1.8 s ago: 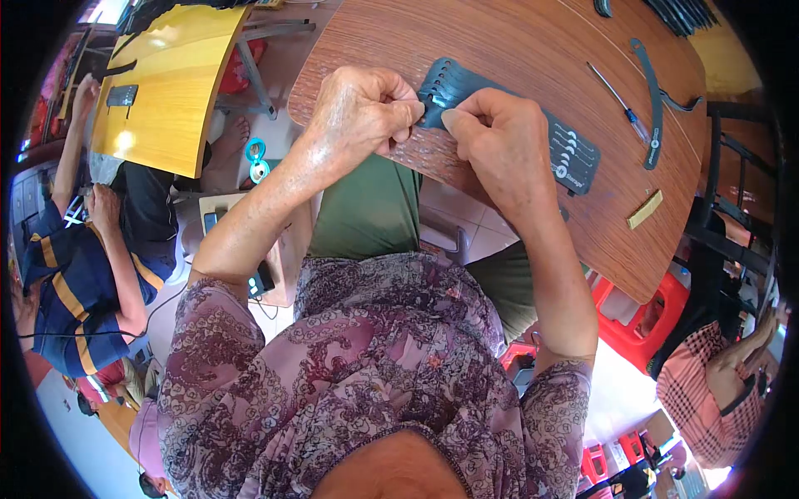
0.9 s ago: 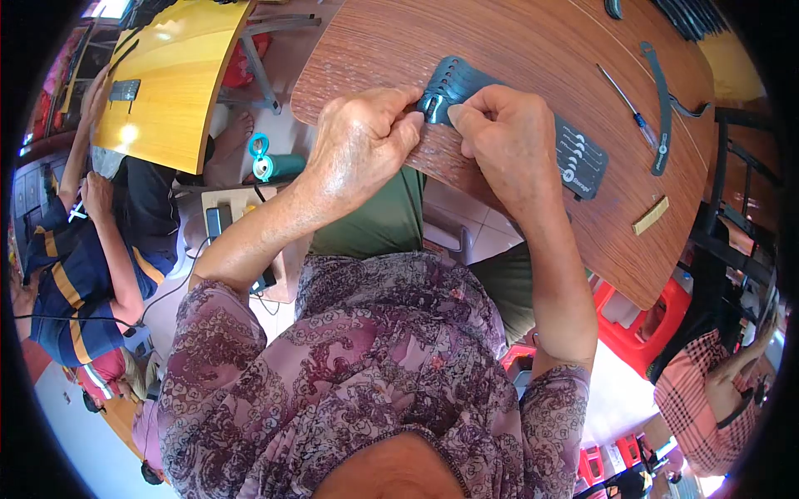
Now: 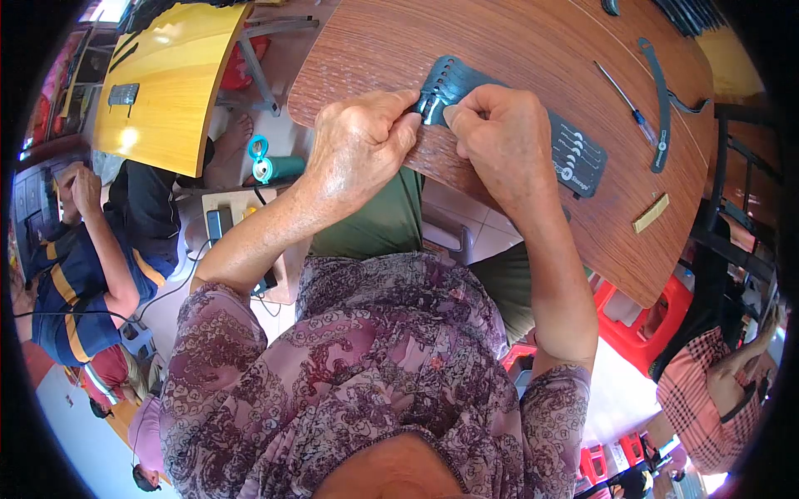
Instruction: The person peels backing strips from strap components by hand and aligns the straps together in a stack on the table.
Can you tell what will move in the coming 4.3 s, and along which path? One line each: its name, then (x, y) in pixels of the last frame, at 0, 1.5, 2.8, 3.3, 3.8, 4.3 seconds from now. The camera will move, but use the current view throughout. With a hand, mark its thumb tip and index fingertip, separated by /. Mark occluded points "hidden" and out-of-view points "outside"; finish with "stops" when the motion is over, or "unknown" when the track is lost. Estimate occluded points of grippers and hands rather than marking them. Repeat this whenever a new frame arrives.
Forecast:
single black hook-and-loop strap: (437, 114) (437, 113) (415, 182) (439, 160) (441, 126) (437, 114)
left hand: (414, 121)/(416, 99) (423, 86)/(406, 89) (416, 90)/(403, 83) (420, 84)/(410, 85) (420, 121)/(411, 122) (406, 102)/(413, 101)
right hand: (458, 110)/(463, 121) (454, 121)/(453, 126) (431, 170)/(431, 160) (456, 169)/(459, 162) (457, 136)/(460, 135) (453, 116)/(462, 125)

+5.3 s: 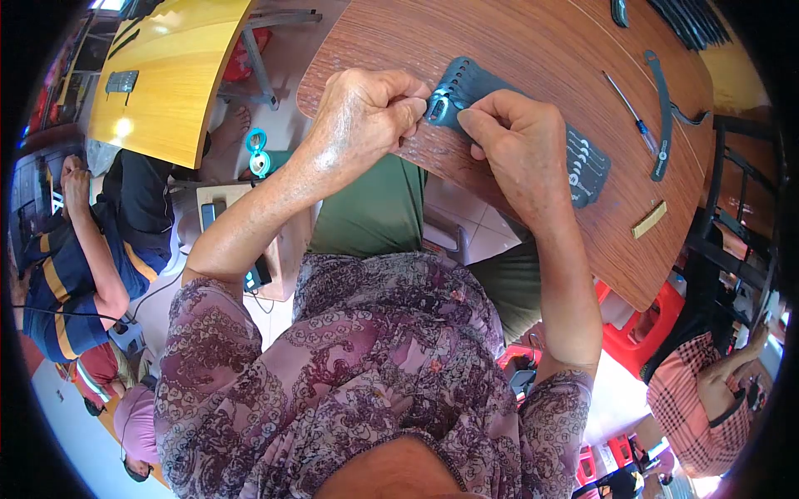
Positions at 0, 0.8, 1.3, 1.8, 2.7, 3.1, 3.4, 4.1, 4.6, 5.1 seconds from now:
single black hook-and-loop strap: (449, 115) (451, 114) (451, 115) (454, 117) (456, 117) (463, 120) (470, 128) (514, 155) (515, 150) (532, 160)
left hand: (421, 103)/(423, 103) (417, 108)/(424, 101) (419, 120)/(429, 97) (421, 123)/(424, 102) (434, 129)/(436, 79) (446, 182)/(457, 96) (453, 180)/(466, 97) stops
right hand: (469, 115)/(472, 123) (470, 114)/(474, 122) (471, 115)/(474, 123) (475, 115)/(476, 124) (475, 114)/(476, 123) (476, 113)/(479, 124) (490, 140)/(505, 146) (536, 175)/(549, 176) (538, 169)/(555, 170) (569, 191)/(581, 169)

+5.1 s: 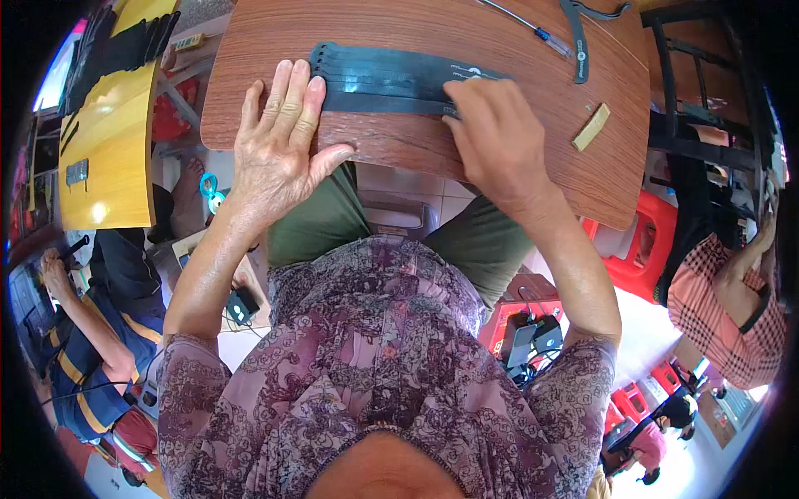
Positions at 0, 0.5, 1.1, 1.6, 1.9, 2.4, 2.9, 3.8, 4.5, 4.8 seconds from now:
single black hook-and-loop strap: (406, 105) (408, 105) (403, 109) (407, 103) (411, 106) (353, 101) (351, 101) (376, 103) (345, 103) (400, 112)
stack of black straps: (412, 72) (412, 72) (412, 72) (412, 72) (412, 72) (412, 72) (412, 72) (412, 72) (412, 72) (429, 68)
left hand: (345, 151)/(321, 77) (344, 148)/(323, 74) (349, 153)/(324, 76) (347, 152)/(321, 78) (347, 147)/(320, 76) (448, 119)/(445, 114) (439, 109)/(438, 117) (440, 116)/(436, 117) (444, 143)/(437, 111) (335, 122)/(348, 62)
right hand: (459, 120)/(456, 90) (481, 117)/(484, 89) (478, 123)/(475, 87) (482, 114)/(488, 89) (476, 122)/(496, 96) (483, 130)/(505, 106) (483, 124)/(501, 107) (545, 128)/(548, 120) (454, 115)/(460, 118) (446, 126)/(451, 121)

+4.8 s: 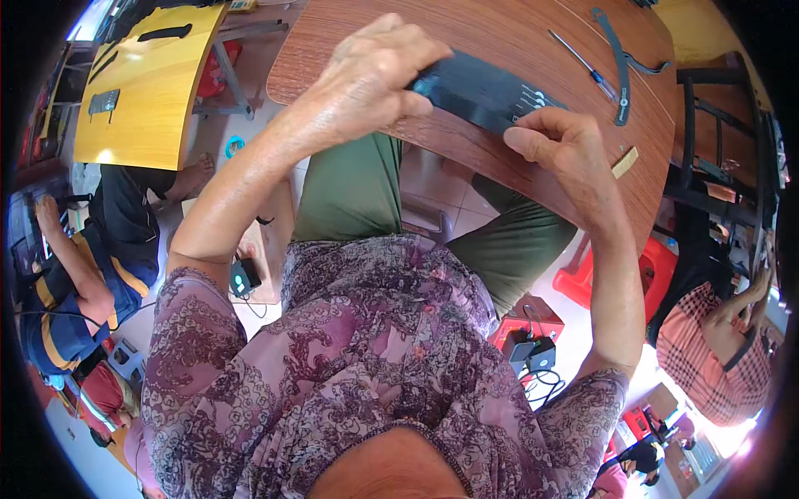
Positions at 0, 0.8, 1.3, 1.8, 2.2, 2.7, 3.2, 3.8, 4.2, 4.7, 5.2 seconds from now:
single black hook-and-loop strap: (481, 114) (446, 97) (412, 80) (409, 80) (417, 83) (455, 104) (452, 102) (466, 87) (438, 91) (460, 101) (470, 107)
stack of black straps: (489, 82) (470, 69) (443, 64) (465, 62) (466, 61) (447, 54) (446, 55) (444, 54) (460, 69) (470, 81) (474, 83)
left hand: (420, 106)/(450, 58) (455, 55)/(435, 34) (448, 56)/(445, 47) (444, 62)/(442, 49) (444, 58)/(438, 44) (381, 75)/(400, 46) (377, 72)/(399, 48) (377, 73)/(399, 47) (378, 73)/(399, 47) (376, 75)/(402, 53) (377, 80)/(402, 57)
right hand: (517, 136)/(517, 134) (459, 120)/(475, 129) (423, 93)/(434, 111) (424, 87)/(434, 109) (426, 84)/(419, 93) (417, 88)/(419, 98) (410, 82)/(413, 95) (425, 70)/(426, 90) (453, 90)/(456, 106) (524, 127)/(525, 130) (545, 139)/(544, 140)

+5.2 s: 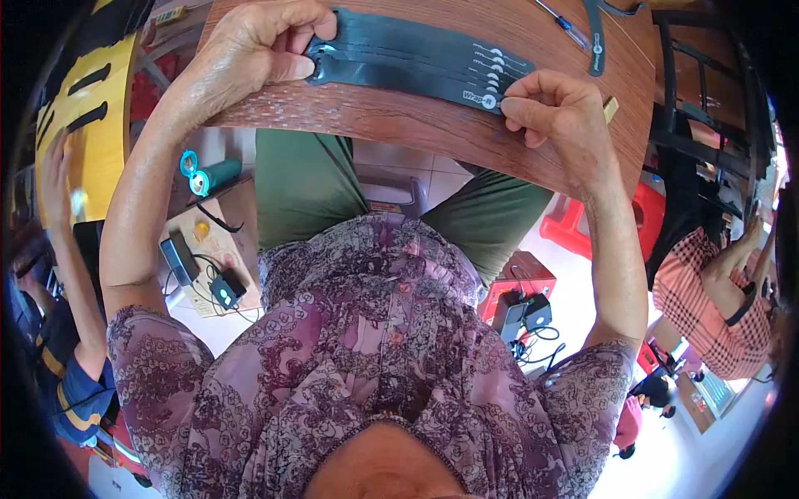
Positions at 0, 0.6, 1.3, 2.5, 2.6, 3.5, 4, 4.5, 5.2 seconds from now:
left hand: (301, 71)/(324, 39) (305, 74)/(323, 38) (306, 74)/(325, 41) (303, 73)/(328, 37) (302, 74)/(328, 36) (304, 73)/(328, 36) (308, 83)/(314, 22) (346, 152)/(349, 51) (278, 115)/(277, 84)
right hand: (509, 104)/(508, 104) (520, 111)/(520, 106) (519, 110)/(521, 108) (518, 111)/(534, 99) (518, 111)/(534, 100) (532, 112)/(539, 117) (511, 123)/(545, 95) (454, 158)/(515, 88) outside

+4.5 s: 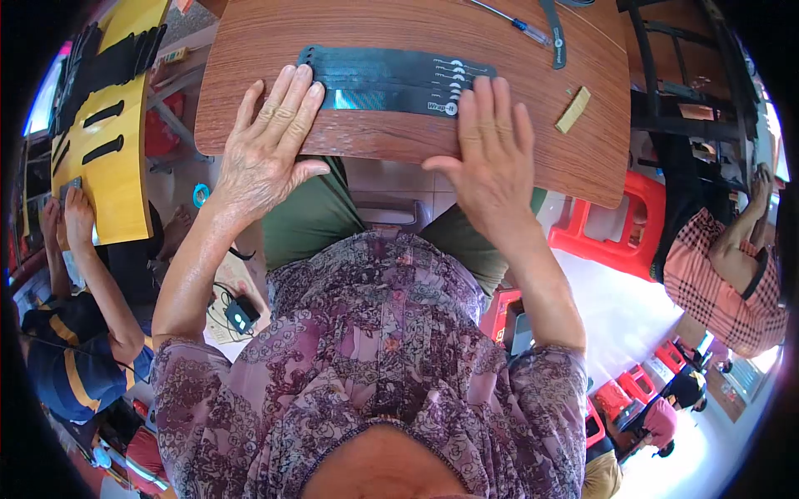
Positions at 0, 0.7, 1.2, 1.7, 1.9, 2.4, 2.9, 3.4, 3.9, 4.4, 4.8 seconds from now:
left hand: (329, 169)/(320, 84) (266, 140)/(263, 115) (172, 322)/(195, 172) (89, 376)/(77, 316) (83, 385)/(72, 336) (40, 329)/(38, 294) (71, 245)/(75, 220) (51, 177)/(56, 156) unknown
right hand: (423, 164)/(467, 92) outside (643, 414)/(669, 463) (553, 481)/(608, 411) (682, 422)/(730, 326) (691, 407)/(720, 348) (693, 459)/(732, 410) (670, 482)/(706, 456) unknown

